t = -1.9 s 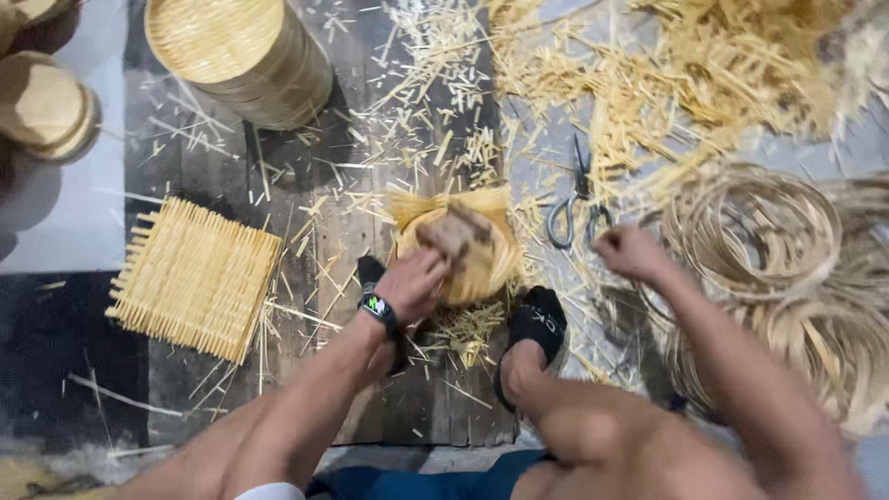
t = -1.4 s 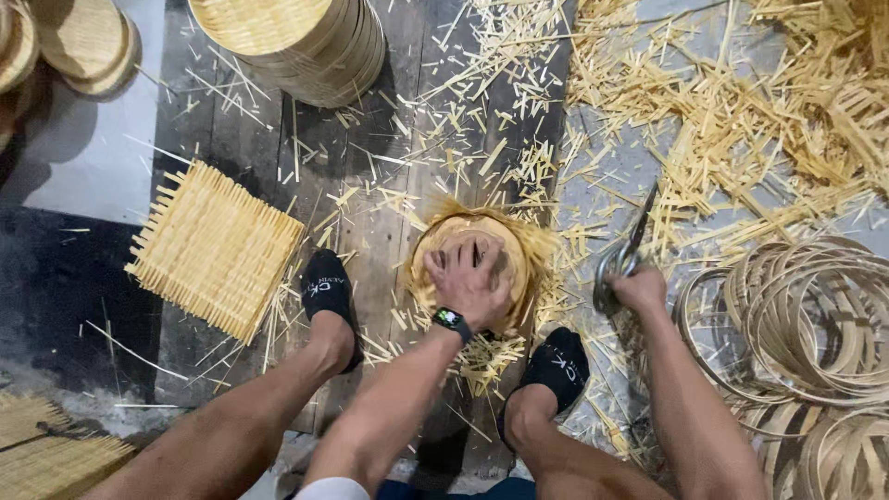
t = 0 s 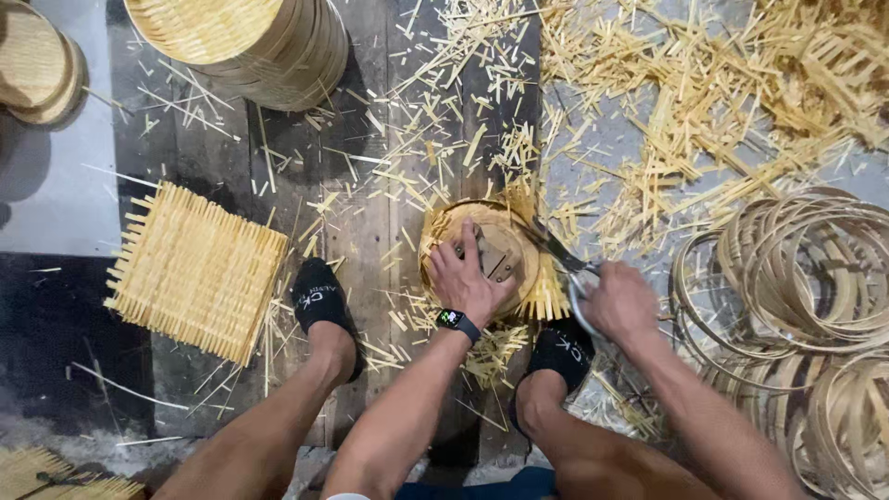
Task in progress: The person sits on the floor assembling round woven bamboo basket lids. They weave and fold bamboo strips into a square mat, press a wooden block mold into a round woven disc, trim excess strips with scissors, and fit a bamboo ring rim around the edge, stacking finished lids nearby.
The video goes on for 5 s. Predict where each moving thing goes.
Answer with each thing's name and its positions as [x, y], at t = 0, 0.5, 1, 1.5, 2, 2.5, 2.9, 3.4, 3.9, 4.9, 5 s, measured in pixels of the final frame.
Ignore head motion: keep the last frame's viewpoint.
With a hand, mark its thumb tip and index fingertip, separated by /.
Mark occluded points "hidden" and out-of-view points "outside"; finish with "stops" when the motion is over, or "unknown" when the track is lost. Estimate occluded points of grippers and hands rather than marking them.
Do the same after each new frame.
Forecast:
large metal scissors: [574, 267] [569, 245] [567, 238] [559, 231] [551, 226] [554, 230] [557, 229] [567, 234] [560, 230] [544, 225] [555, 228]
left hand: [517, 272]/[466, 216] [505, 285]/[472, 217] [503, 287]/[482, 220] [519, 278]/[464, 219] [501, 300]/[496, 227] [490, 317]/[514, 247] [510, 288]/[496, 247] [497, 310]/[505, 265] [510, 284]/[466, 223] [477, 305]/[513, 241] [503, 308]/[490, 225]
right hand: [581, 292]/[607, 282] [586, 254]/[597, 242] [585, 249]/[600, 237] [572, 249]/[600, 235] [571, 242]/[592, 226] [582, 239]/[590, 225] [582, 242]/[592, 231] [587, 244]/[601, 230] [575, 250]/[597, 225] [567, 236]/[583, 220] [576, 235]/[590, 230]

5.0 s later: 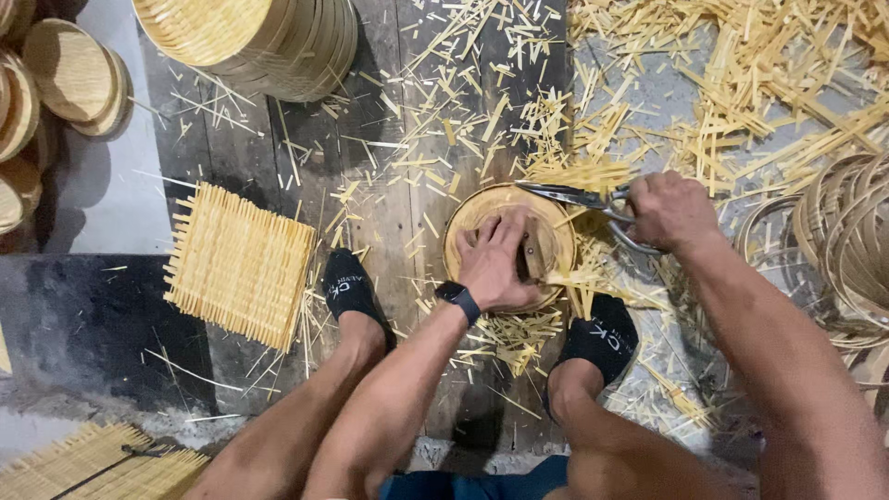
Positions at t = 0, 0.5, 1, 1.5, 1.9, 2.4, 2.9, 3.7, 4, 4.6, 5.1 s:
large metal scissors: [597, 201] [604, 193] [616, 191] [601, 217] [679, 172] [675, 166] stops
round wooden mold with block handle: [511, 249] [509, 253] [507, 255] [504, 256] [516, 260] [516, 260] [516, 260] [522, 254] [524, 254] [531, 262] [580, 253]
round woven bamboo lid: [511, 249] [510, 253] [507, 256] [504, 257] [504, 258] [525, 260] [518, 257] [521, 253] [524, 251] [524, 240] [489, 242]
left hand: [538, 293]/[521, 204] [538, 286]/[541, 228] [525, 298]/[544, 240] [533, 287]/[539, 272] [474, 187]/[473, 197] [520, 199]/[512, 192] [458, 243]/[454, 246] [480, 290]/[485, 287] [484, 286]/[488, 285] [481, 220]/[489, 224] [429, 195]/[434, 231]
right hand: [623, 208]/[641, 201] [613, 214]/[643, 196] [622, 222]/[659, 208] [632, 216]/[647, 210] [660, 214]/[718, 181] [570, 234]/[576, 235] [573, 317]/[578, 305] [572, 288]/[576, 292] [572, 286]/[571, 286] [512, 304]/[537, 233] [569, 301]/[625, 209]

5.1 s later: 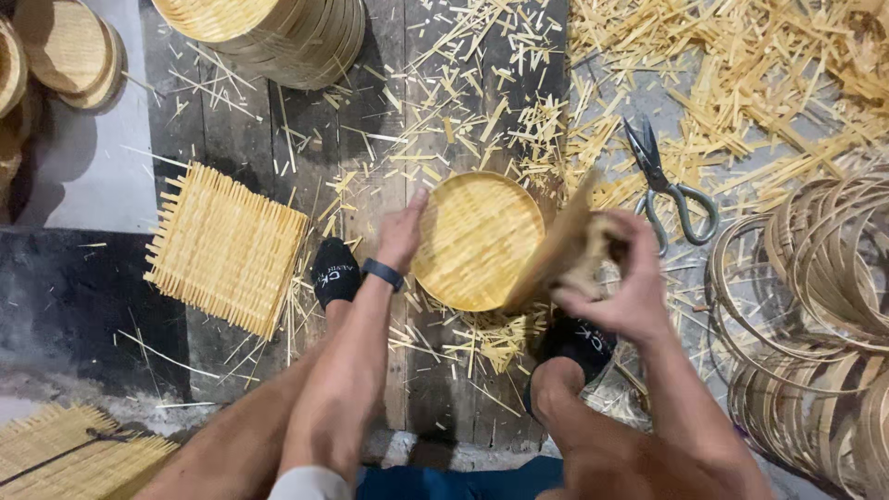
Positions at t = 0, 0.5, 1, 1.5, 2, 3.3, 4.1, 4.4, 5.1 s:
round wooden mold with block handle: [567, 250] [633, 241] [632, 236] [629, 229] [606, 208] [503, 208] hidden hidden hidden
round woven bamboo lid: [478, 240] [463, 218] [406, 43] outside outside stops
square woven bamboo mat: [228, 249] [228, 249] [228, 249] [228, 249] [228, 249] [210, 228] [491, 222] [489, 228] [491, 231]
left hand: [423, 191]/[424, 228] [496, 283]/[491, 242] [381, 150]/[393, 136] [247, 17]/[261, 9] [483, 172]/[462, 163] [246, 244]/[246, 244] [457, 260]/[453, 257] [422, 227]/[419, 219] [368, 218]/[357, 206]
right hand: [554, 296]/[610, 213] [600, 261]/[657, 207] [596, 255]/[653, 200] [598, 251]/[652, 196] [606, 229]/[636, 171] [564, 259]/[557, 266] [559, 230]/[568, 223] [554, 237]/[560, 230] outside

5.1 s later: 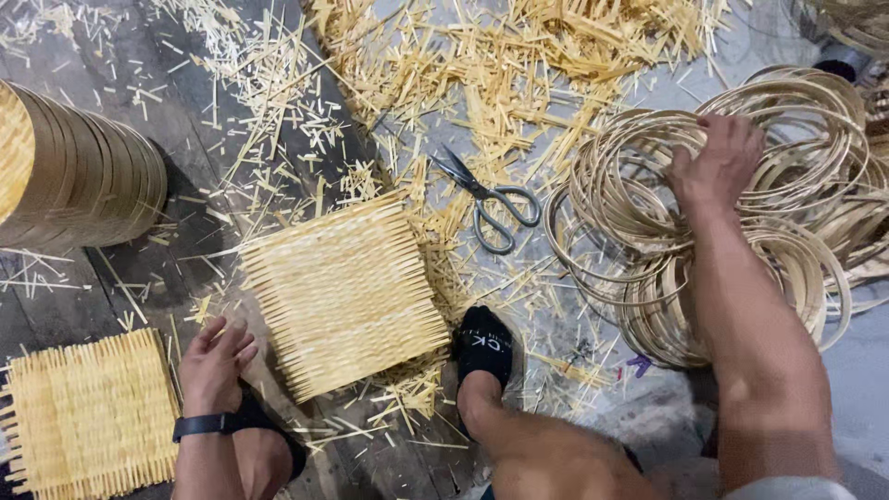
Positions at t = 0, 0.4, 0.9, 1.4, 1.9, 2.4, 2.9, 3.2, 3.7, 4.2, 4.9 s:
square woven bamboo mat: [346, 293] [346, 293] [346, 293] [346, 293] [346, 293] [346, 293] [346, 293] [346, 293] [346, 293] [346, 293] [355, 265]
bamboo rim ring: hidden hidden [520, 308] [440, 417] [315, 330] [350, 324] [357, 283] [355, 285] [356, 284] [359, 284] [360, 275]
left hand: [238, 327]/[225, 320] [219, 337]/[208, 331] [426, 256]/[443, 239] [266, 299]/[318, 358] [175, 315]/[206, 310] [221, 293]/[245, 306] [285, 302]/[279, 298] [290, 303]/[282, 302] [291, 301]/[285, 302] [291, 298]/[287, 300] [312, 229]/[315, 225]
right hand: [677, 152]/[702, 127] [680, 135]/[687, 130] [506, 232]/[511, 217] [325, 366]/[323, 360] [382, 209]/[367, 230] [394, 222]/[385, 233] [408, 245]/[403, 228] [405, 253]/[407, 238] [404, 252]/[407, 239] [410, 251]/[413, 241] [339, 359]/[317, 314]

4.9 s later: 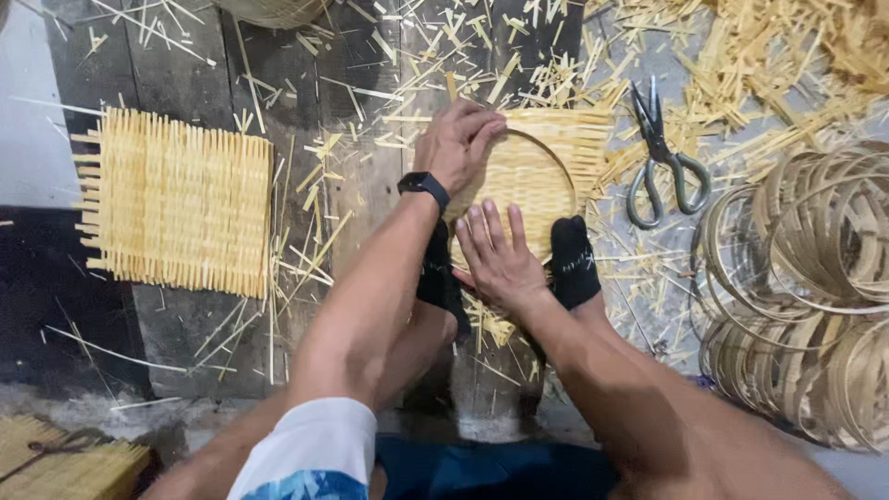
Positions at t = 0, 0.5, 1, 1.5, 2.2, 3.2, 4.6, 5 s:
large metal scissors: [658, 153] [658, 153] [658, 153] [658, 153] [658, 153] [634, 184] [591, 220] [591, 203]
square woven bamboo mat: [520, 187] [502, 205] [498, 206] [500, 206] [499, 206] [503, 211] [511, 213] [514, 221]
bamboo rim ring: [511, 197] [502, 206] [498, 206] [499, 206] [499, 206] [498, 215] [506, 215] [512, 220]
left hand: [498, 127]/[497, 123] [499, 116]/[497, 121] [502, 116]/[481, 132] [500, 116]/[479, 138] [484, 123]/[473, 143] [537, 221]/[501, 182] [547, 222]/[498, 164] [539, 241]/[514, 170]
right hand: [454, 270]/[459, 219] [523, 142]/[526, 124] [537, 136]/[538, 144] [540, 115]/[541, 149] [613, 129]/[603, 112] [630, 225]/[648, 213] [607, 240]/[629, 236] [607, 221]/[621, 212]

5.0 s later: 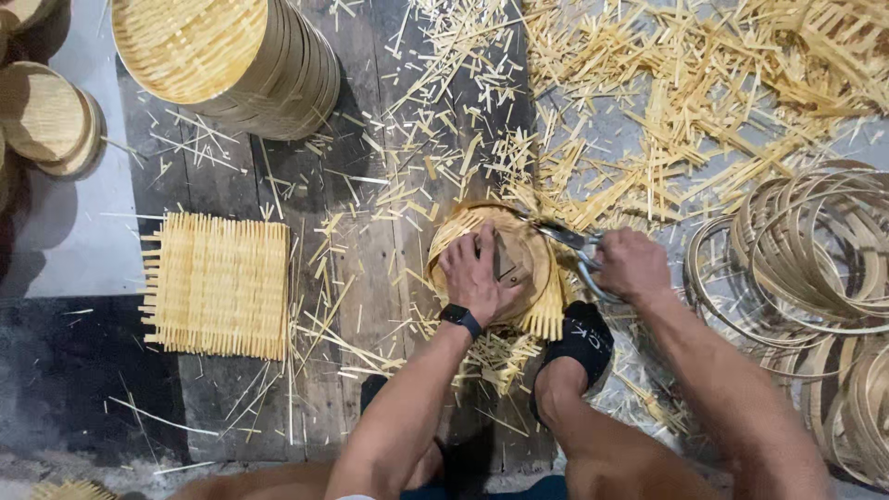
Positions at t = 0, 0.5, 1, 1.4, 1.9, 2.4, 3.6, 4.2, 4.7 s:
large metal scissors: [579, 244] [576, 241] [558, 240] [551, 235] [554, 236] [558, 234] [551, 233] [562, 234] [545, 235]
round wooden mold with block handle: [495, 262] [496, 265] [497, 270] [494, 270] [485, 273] [482, 271] [489, 271] [487, 275] [482, 278]
left hand: [523, 283]/[488, 220] [506, 297]/[507, 231] [510, 292]/[478, 229] [493, 309]/[503, 236] [490, 296]/[508, 240] [502, 301]/[505, 256] [497, 291]/[486, 233] [481, 298]/[510, 253] [468, 305]/[513, 270]
right hand: [591, 259]/[604, 249] [590, 247]/[611, 237] [573, 252]/[598, 229] [574, 240]/[595, 218] [579, 247]/[596, 238] [580, 259]/[591, 225] [581, 246]/[588, 224] [579, 238]/[601, 228] [556, 244]/[575, 211]

